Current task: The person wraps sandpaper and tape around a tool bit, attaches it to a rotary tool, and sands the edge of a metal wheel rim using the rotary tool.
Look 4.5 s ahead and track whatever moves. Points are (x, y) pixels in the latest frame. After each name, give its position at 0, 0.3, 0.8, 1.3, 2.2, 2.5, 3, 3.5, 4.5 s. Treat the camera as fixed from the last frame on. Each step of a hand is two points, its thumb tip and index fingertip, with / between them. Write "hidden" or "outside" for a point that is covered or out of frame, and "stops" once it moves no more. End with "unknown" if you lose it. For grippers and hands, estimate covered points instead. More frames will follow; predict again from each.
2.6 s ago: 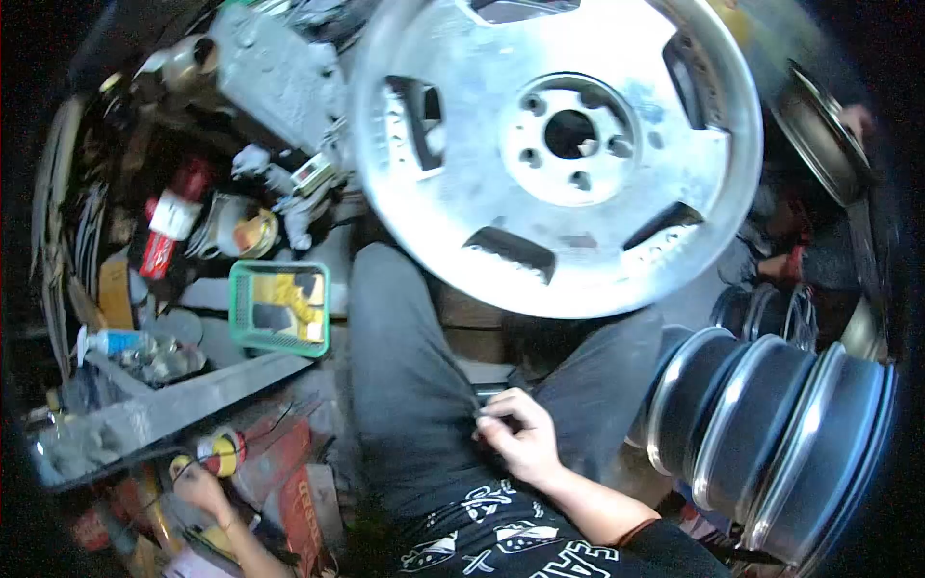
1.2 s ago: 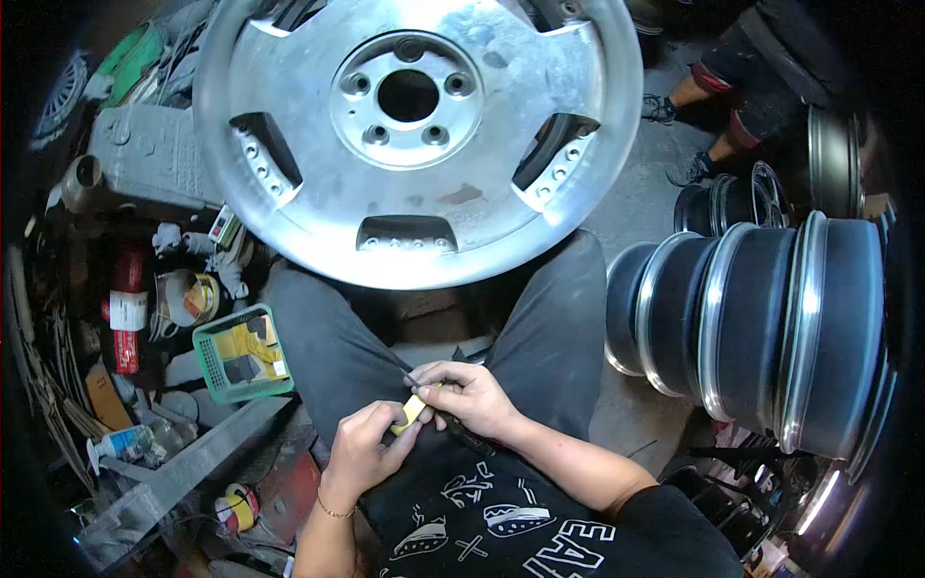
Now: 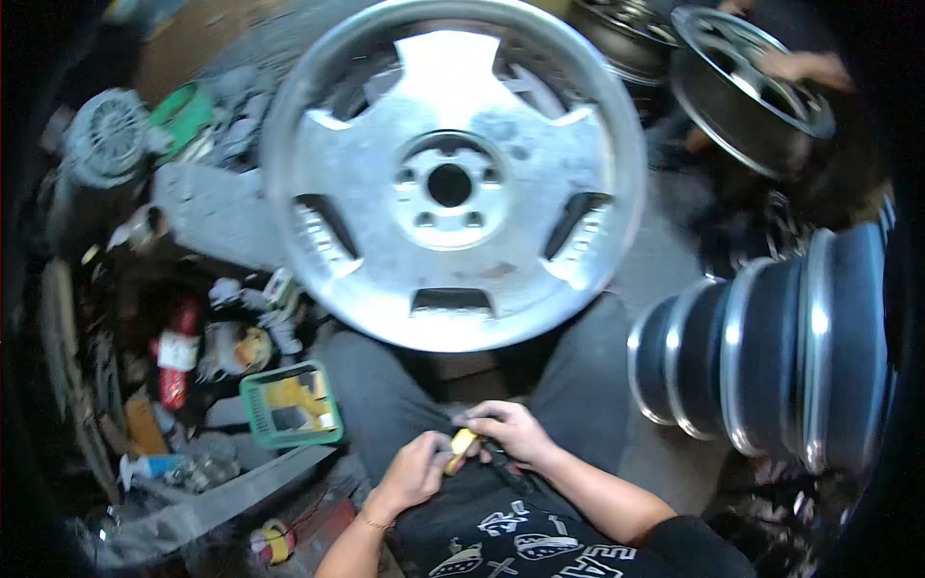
yellow masking tape roll: (460, 449) (458, 448) (467, 444) (446, 433) (462, 428) (464, 431) (456, 425) stops
left hand: (447, 454)/(445, 445) (439, 460)/(438, 453) (450, 466)/(451, 460) (449, 445)/(425, 417) (456, 450)/(457, 442) (455, 443)/(456, 438) (457, 437)/(440, 424) (458, 435)/(453, 428) (458, 440)/(454, 429)
right hand: (469, 423)/(457, 424) (469, 421)/(458, 422) (477, 415)/(465, 416) (472, 434)/(469, 431) (476, 436)/(476, 434) (471, 435)/(473, 432) (469, 443)/(471, 439) (468, 445)/(470, 436) (472, 439)/(467, 433)

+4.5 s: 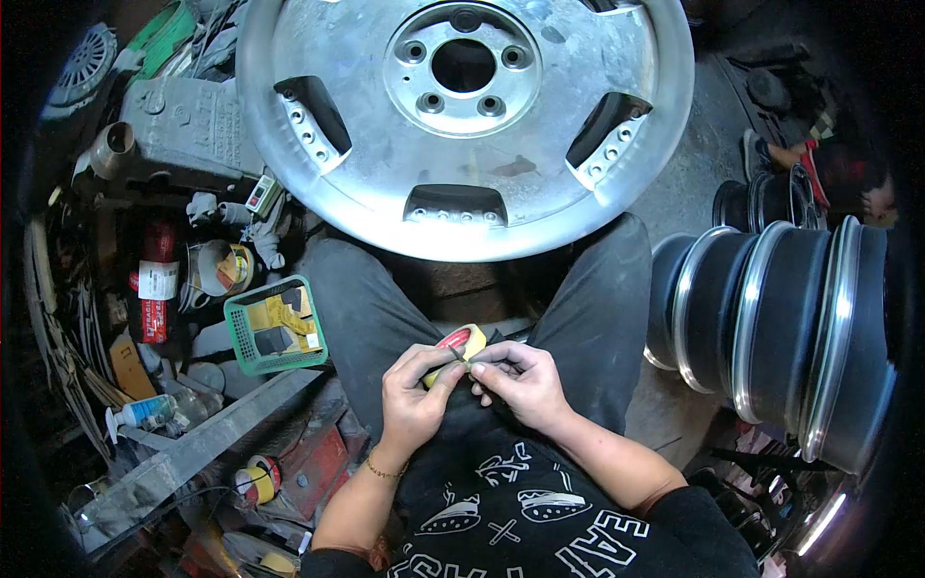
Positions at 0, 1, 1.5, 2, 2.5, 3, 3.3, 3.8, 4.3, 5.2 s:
yellow masking tape roll: (458, 350) (470, 347) (480, 349) (470, 358) (478, 340) (480, 339) (481, 340) stops
black rotary tool with bit: (496, 399) (495, 395) (514, 384) (520, 407) stops
left hand: (459, 369)/(454, 355) (467, 367)/(466, 353) (478, 367)/(471, 358) (490, 362)/(484, 348) (506, 364)/(491, 356) (513, 368)/(496, 357) (503, 361)/(498, 339) (494, 360)/(496, 341) (493, 362)/(493, 346) (507, 371)/(505, 353)
right hand: (476, 368)/(469, 360) (483, 374)/(474, 363) (490, 375)/(492, 364) (495, 347)/(507, 337) (500, 342)/(504, 336) (499, 349)/(509, 338) (498, 343)/(507, 335) (503, 334)/(513, 329) (494, 344)/(501, 335) (498, 346)/(512, 335)

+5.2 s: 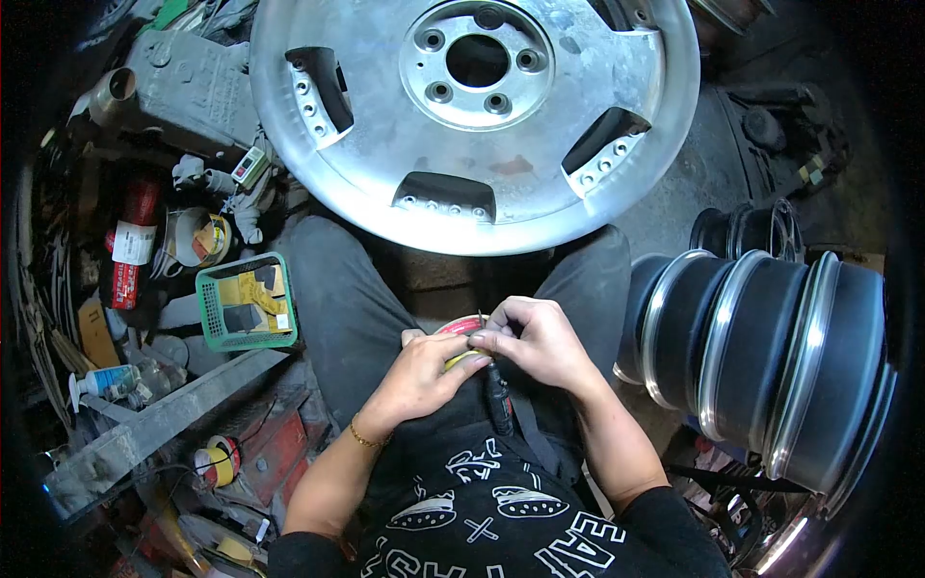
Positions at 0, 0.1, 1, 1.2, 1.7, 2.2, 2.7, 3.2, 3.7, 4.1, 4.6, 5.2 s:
yellow masking tape roll: (461, 338) (464, 338) (464, 335) (462, 334) (460, 330) (461, 328) (464, 326) (465, 333) (461, 329) (453, 326) (449, 332) (400, 295)
black rotary tool with bit: (497, 397) (498, 396) (498, 397) (497, 397) (494, 398) (494, 399) (497, 399) (498, 397) (499, 398) (491, 389) (488, 371) (473, 372)
left hand: (486, 365)/(484, 347) (478, 365)/(473, 351) (478, 368)/(466, 351) (478, 370)/(466, 355) (475, 369)/(463, 350) (475, 366)/(462, 347) (474, 362)/(460, 342) (476, 360)/(462, 337) (487, 355)/(469, 333) (479, 349)/(464, 331) (453, 356)/(446, 338) (436, 332)/(434, 324)
right hand: (479, 339)/(493, 330) (482, 333)/(493, 330) (481, 331)/(492, 327) (474, 346)/(481, 340) (476, 342)/(484, 339) (475, 334)/(483, 331) (480, 331)/(483, 325) (485, 321)/(495, 319) (482, 323)/(490, 319) (481, 341)/(488, 326) (465, 355)/(470, 349) (461, 349)/(453, 358)

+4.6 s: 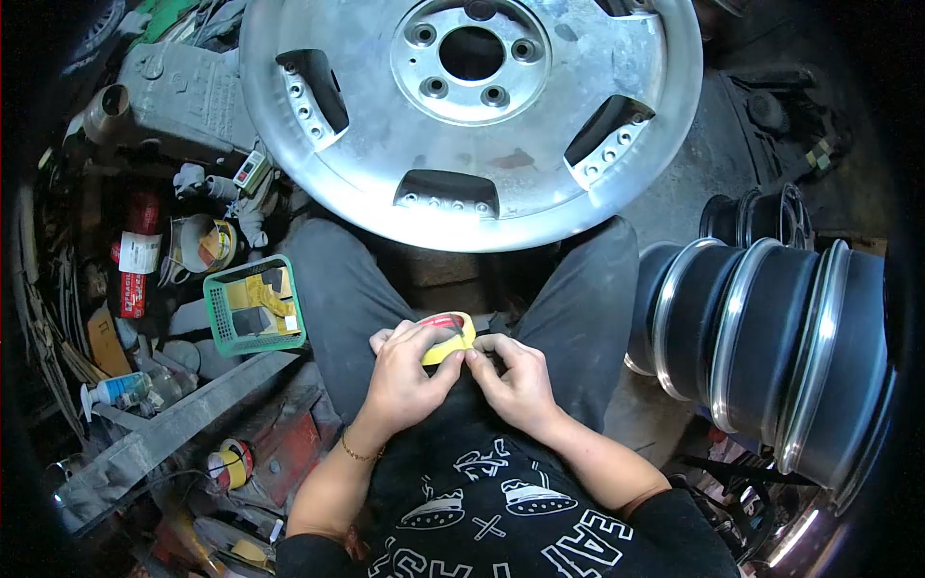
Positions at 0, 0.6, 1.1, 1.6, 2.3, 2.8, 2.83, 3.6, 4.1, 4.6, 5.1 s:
yellow masking tape roll: (447, 337) (406, 298) (294, 456) (216, 482) stops
black rotary tool with bit: (494, 370) (479, 372) (484, 367) (476, 386) (467, 379) (495, 409) (494, 401) (488, 361) (474, 377) (491, 417) (488, 433)
left hand: (458, 356)/(450, 338) (440, 332)/(438, 324) (315, 455)/(297, 454) (220, 481)/(204, 477) (453, 369)/(436, 346) (438, 324)/(459, 324) (440, 318)/(457, 314) (464, 304)/(469, 304) (450, 326)/(462, 329) (441, 333)/(464, 346) (416, 346)/(453, 375)
right hand: (470, 354)/(475, 348) (466, 348)/(458, 358) (474, 350)/(486, 372) (458, 398)/(450, 369) (452, 384)/(460, 350) (487, 381)/(455, 406) (483, 377)/(457, 390) (470, 377)/(466, 386) (466, 377)/(454, 375) (479, 386)/(460, 409) (480, 400)/(457, 433)

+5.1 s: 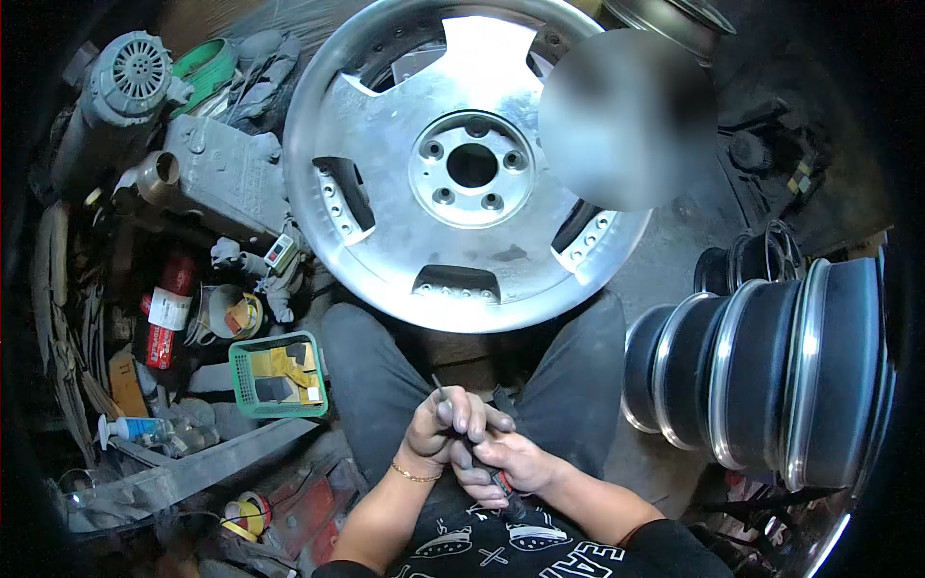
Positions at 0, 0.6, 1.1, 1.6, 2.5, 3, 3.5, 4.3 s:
black rotary tool with bit: (493, 468) (485, 419) (500, 449) (507, 392) (490, 365) (481, 382) (439, 403) (418, 375)
thin black power cable: (273, 490) (273, 490) (273, 490) (265, 498) (309, 441) (306, 487) (303, 535) (323, 494)
left hand: (436, 402)/(464, 425) (465, 390)/(474, 367) (444, 406)/(500, 378) (339, 429)/(337, 424) (427, 435)/(416, 413) (446, 442)/(424, 414) (431, 443)/(424, 436) (404, 413)/(372, 391)
right hand: (485, 442)/(468, 471) (474, 421)/(474, 421) (504, 427)/(481, 451) (494, 405)/(490, 367) (522, 332)/(510, 322) (511, 354)/(499, 340) (442, 385)/(435, 373) (416, 346)/(408, 358)

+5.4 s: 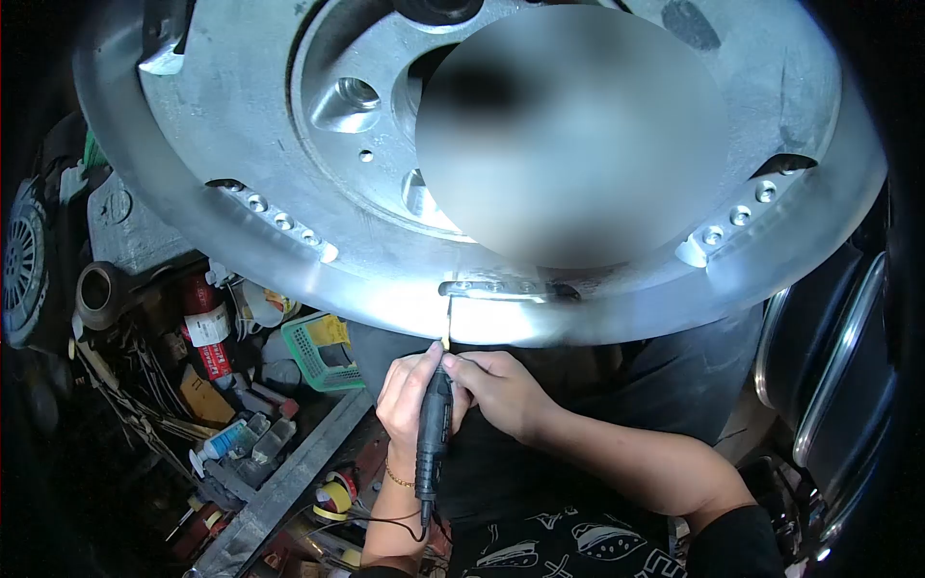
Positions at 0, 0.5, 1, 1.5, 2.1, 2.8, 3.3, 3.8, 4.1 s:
right hand: (446, 359)/(444, 392) (443, 352)/(443, 387) (447, 345)/(447, 382) (450, 347)/(444, 383) (448, 348)/(442, 382) (454, 345)/(446, 380) (453, 345)/(446, 379) (456, 342)/(450, 380) (462, 346)/(460, 383)

